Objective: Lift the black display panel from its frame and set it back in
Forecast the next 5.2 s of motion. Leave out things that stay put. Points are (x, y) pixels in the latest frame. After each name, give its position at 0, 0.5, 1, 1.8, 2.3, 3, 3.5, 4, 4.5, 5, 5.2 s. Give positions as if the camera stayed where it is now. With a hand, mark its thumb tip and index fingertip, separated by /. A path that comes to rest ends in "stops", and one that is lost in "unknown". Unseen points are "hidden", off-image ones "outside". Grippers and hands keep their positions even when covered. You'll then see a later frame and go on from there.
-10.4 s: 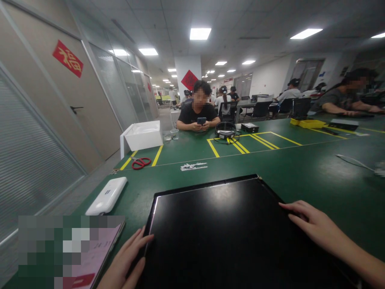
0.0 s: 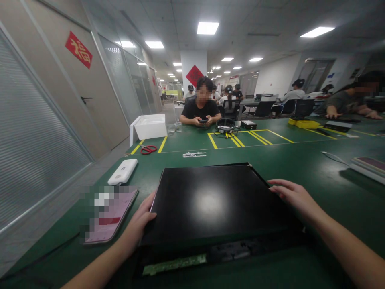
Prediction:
left hand: (153, 210)/(159, 192) (165, 217)/(168, 201) (168, 219)/(168, 201) (170, 228)/(165, 211) (169, 229)/(163, 215) (169, 227)/(163, 216) (168, 223)/(163, 213) (160, 214)/(161, 198) (155, 208)/(155, 191) (153, 206)/(150, 192) (151, 204)/(149, 191)
right hand: (273, 187)/(267, 183) (275, 186)/(270, 186) (274, 191)/(269, 186) (274, 192)/(271, 188) (274, 189)/(271, 188) (276, 189)/(272, 189) (276, 189)/(272, 189) (279, 190)/(273, 188) (275, 191)/(268, 188) (270, 193)/(264, 190) (269, 193)/(264, 190)

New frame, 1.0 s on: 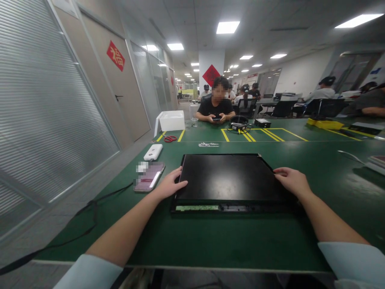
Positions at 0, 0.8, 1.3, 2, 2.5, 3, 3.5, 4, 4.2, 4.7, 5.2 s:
left hand: (188, 182)/(187, 173) (189, 189)/(185, 179) (189, 189)/(184, 181) (189, 188)/(184, 181) (188, 185)/(184, 179) (182, 180)/(183, 170) (180, 174)/(179, 164) (177, 173)/(175, 165) (176, 172)/(174, 164) (180, 172)/(175, 163) (183, 173)/(184, 170)

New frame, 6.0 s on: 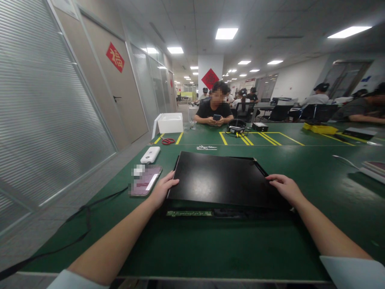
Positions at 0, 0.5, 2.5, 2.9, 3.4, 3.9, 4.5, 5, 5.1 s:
black display panel: (220, 177) (220, 175) (300, 163) (294, 164) (293, 164) (277, 163) (259, 162) (236, 173) (234, 174)
left hand: (179, 179)/(181, 171) (177, 178)/(182, 169) (181, 185)/(180, 173) (181, 187)/(181, 174) (181, 187)/(181, 175) (181, 187)/(182, 175) (181, 187)/(181, 175) (176, 179)/(178, 169) (178, 179)/(178, 170)
right hand: (270, 181)/(266, 179) (270, 181)/(266, 176) (312, 178)/(321, 179) (303, 179)/(316, 182) (299, 179)/(308, 180) unknown

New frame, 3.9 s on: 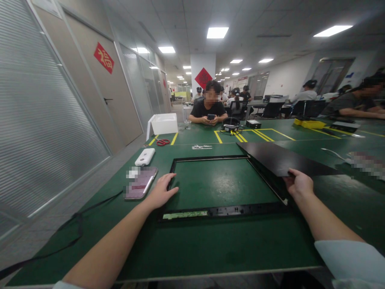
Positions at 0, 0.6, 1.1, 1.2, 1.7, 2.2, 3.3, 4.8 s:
black display panel: (270, 159) (253, 158) (230, 170) (228, 172) (228, 172) (226, 171) (216, 176) (212, 181)
left hand: (177, 187)/(177, 176) (177, 187)/(177, 176) (172, 180)/(173, 170) (173, 180)/(174, 171) (178, 184)/(177, 172) (176, 181)/(175, 171) (168, 177)/(171, 167) (170, 177)/(168, 170)

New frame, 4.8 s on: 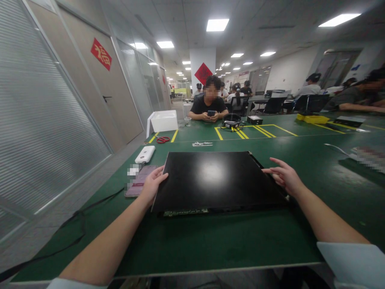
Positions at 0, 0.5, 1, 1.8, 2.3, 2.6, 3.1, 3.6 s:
left hand: (171, 175)/(168, 167) (175, 177)/(171, 172) (174, 174)/(174, 169) (177, 180)/(175, 172) (177, 180)/(175, 173) (178, 181)/(176, 175) (179, 181)/(178, 174) (177, 182)/(175, 174)

